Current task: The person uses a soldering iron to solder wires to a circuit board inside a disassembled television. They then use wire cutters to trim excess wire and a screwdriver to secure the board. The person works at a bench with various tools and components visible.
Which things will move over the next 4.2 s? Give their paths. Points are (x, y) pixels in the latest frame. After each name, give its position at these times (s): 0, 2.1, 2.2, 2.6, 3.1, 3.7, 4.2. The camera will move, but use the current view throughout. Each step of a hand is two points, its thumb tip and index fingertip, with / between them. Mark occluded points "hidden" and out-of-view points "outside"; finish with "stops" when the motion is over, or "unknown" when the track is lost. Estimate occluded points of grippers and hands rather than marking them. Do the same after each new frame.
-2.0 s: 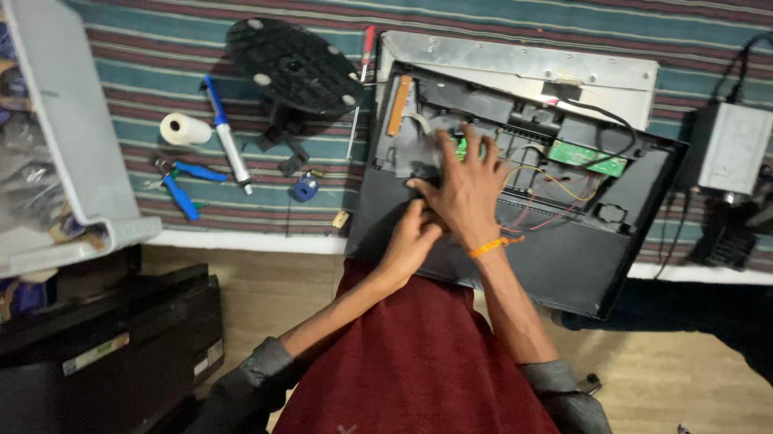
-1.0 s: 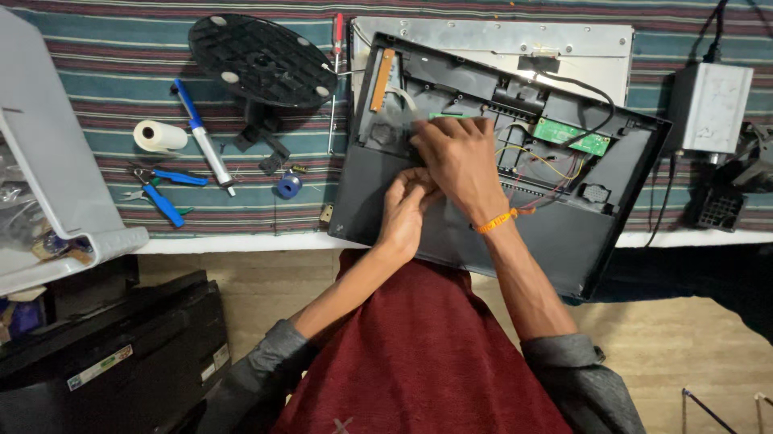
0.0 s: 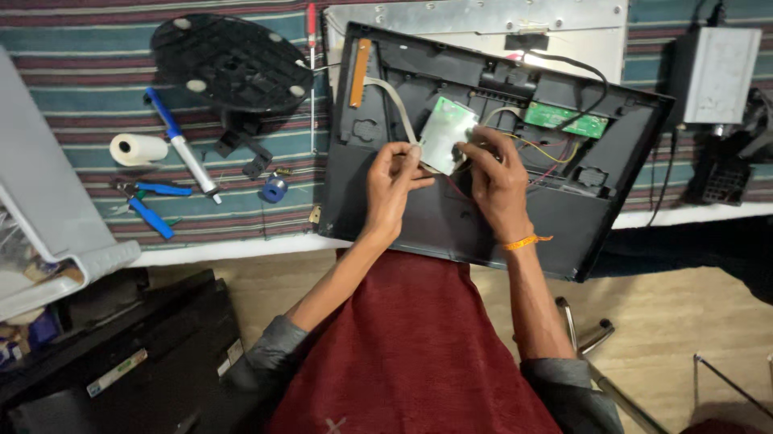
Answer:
black plastic TV back casing: (492, 149) (535, 153) (498, 158) (483, 119) (506, 163) (642, 292) (678, 322)
left hand: (412, 153)/(416, 151) (394, 212)/(383, 201) (383, 208)/(368, 188) (354, 195)/(332, 168) (429, 246)/(447, 225) (477, 299)/(447, 276) (498, 336)/(477, 301)
right hand: (479, 161)/(463, 141) (701, 192)/(704, 193) unknown

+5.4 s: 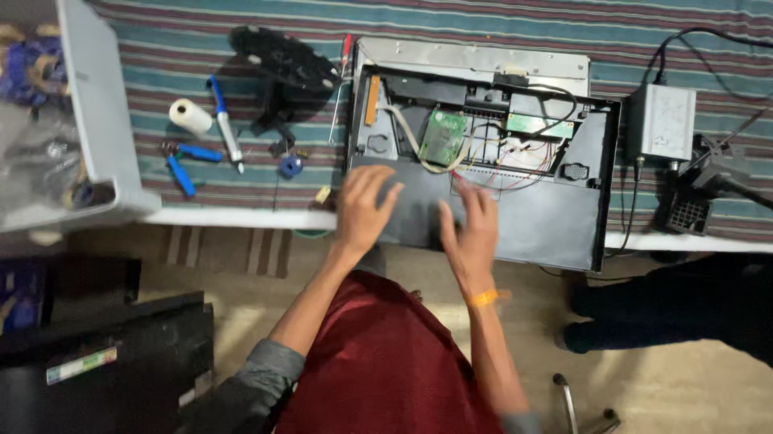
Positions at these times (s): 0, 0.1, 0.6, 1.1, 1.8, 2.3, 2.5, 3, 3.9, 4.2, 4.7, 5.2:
black plastic TV back casing: (481, 169) (470, 153) (428, 119) (419, 108) (484, 106) stops
square green circuit board: (443, 136) (443, 136) (435, 127) (371, 170) (395, 149) stops
left hand: (399, 186)/(390, 172) (364, 154)/(352, 135) (317, 127)/(309, 102) (313, 117)/(309, 90) (389, 122)/(393, 112) (414, 125)/(405, 117) (413, 128)/(408, 120) stops
right hand: (444, 207)/(457, 190) (415, 147)/(433, 121) (404, 101)/(422, 69) (357, 163)/(344, 123) (452, 102)/(455, 79) (451, 104)/(451, 99) (463, 104)/(463, 98) (446, 126)/(444, 125) (437, 133)/(436, 129) (433, 134)/(432, 130) (427, 131)/(428, 124) (425, 132)/(429, 130)

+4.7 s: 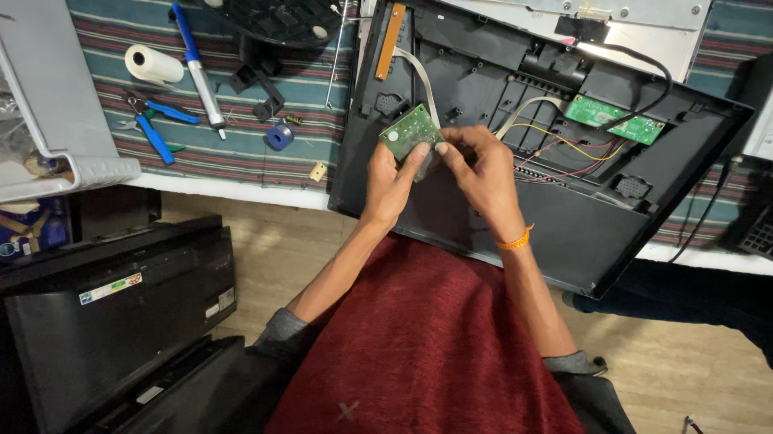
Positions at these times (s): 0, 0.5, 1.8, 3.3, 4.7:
square green circuit board: (412, 137) (409, 133) (470, 89) (450, 90) (446, 63)
left hand: (425, 146)/(419, 132) (423, 143)/(419, 129) (459, 125)/(453, 103) (434, 136)/(420, 111) (444, 114)/(439, 73)
right hand: (441, 147)/(445, 135) (439, 144)/(446, 140) (470, 144)/(482, 119) (450, 135)/(460, 84) (442, 97)/(466, 21)

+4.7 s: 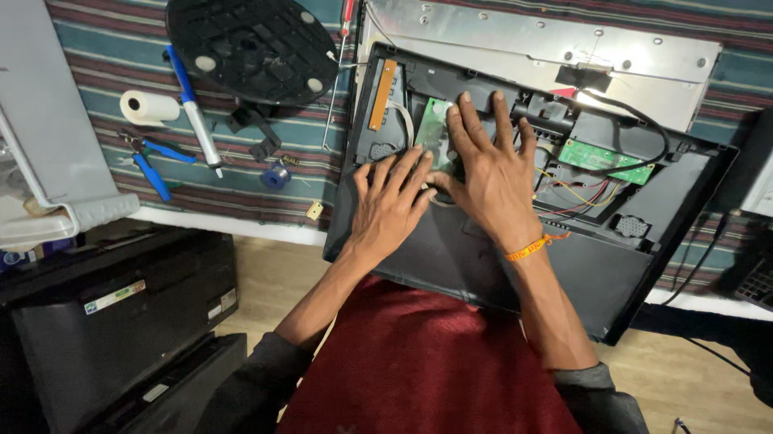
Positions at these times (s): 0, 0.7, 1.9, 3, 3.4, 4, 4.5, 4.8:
square green circuit board: (437, 133) (449, 143) (352, 164) stops
left hand: (433, 193)/(428, 156) (476, 210)/(461, 141) (279, 182)/(280, 178) (213, 159)/(218, 150) (186, 151)/(217, 145) (190, 149)/(204, 141) (217, 192)/(232, 197) (226, 201)/(249, 198)
right hand: (431, 179)/(455, 111) (497, 196)/(503, 171) (279, 141)/(284, 135) (256, 172)/(263, 169) (246, 202)/(257, 201) (223, 196)/(235, 194) (194, 228)/(197, 223) (205, 233)/(201, 220)

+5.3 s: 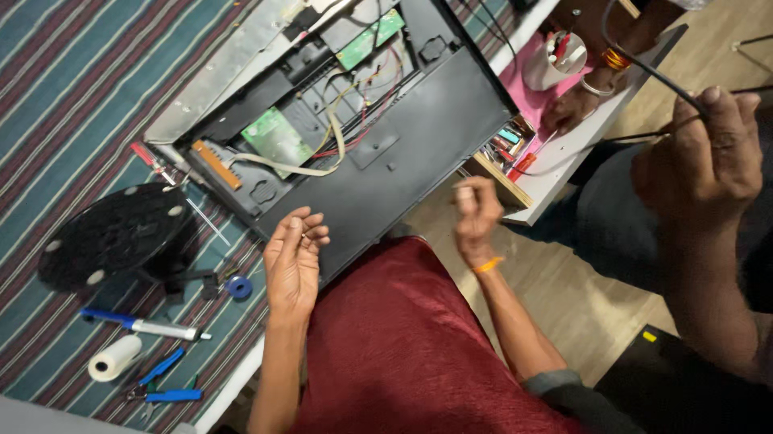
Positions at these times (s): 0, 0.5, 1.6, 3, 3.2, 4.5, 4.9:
large red-handled screwdriver: hidden hidden hidden (557, 113) (556, 106) (562, 174) (510, 200)
wooden drawer with pink lining: (568, 102) (568, 102) (568, 102) (601, 53) (604, 47) hidden hidden
left hand: (295, 221)/(304, 209) (356, 196)/(364, 186) (421, 149)/(435, 144) (455, 142)/(472, 162) (491, 138)/(497, 145) (423, 133)/(428, 139) (389, 149)/(397, 154)
right hand: (463, 186)/(460, 185) (538, 141)/(534, 133) (514, 85)/(520, 80) (569, 122)/(568, 118) (563, 109)/(562, 104) (524, 164)/(540, 162) (473, 184)/(477, 177)

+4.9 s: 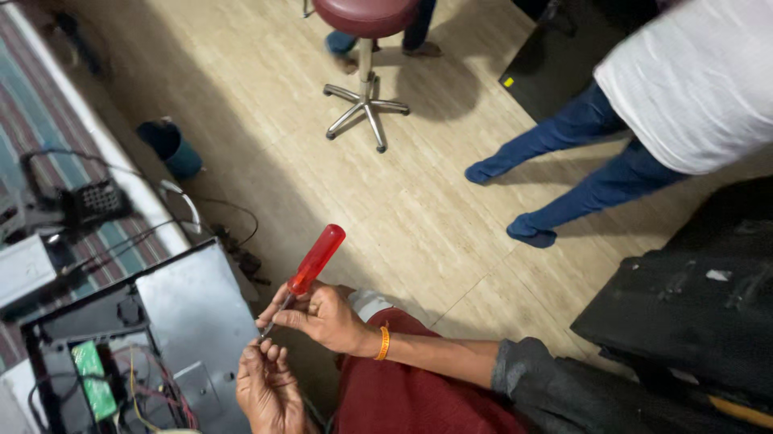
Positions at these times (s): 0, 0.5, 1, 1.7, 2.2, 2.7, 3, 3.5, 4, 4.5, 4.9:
large red-handled screwdriver: (303, 277) (301, 342) (216, 419) outside outside outside outside outside (134, 406) (133, 407) (123, 427)
left hand: (247, 354)/(255, 345) (267, 417)/(271, 402) outside outside outside outside outside outside outside outside outside
right hand: (277, 315)/(274, 307) (280, 388)/(274, 389) outside outside outside outside outside outside outside outside outside

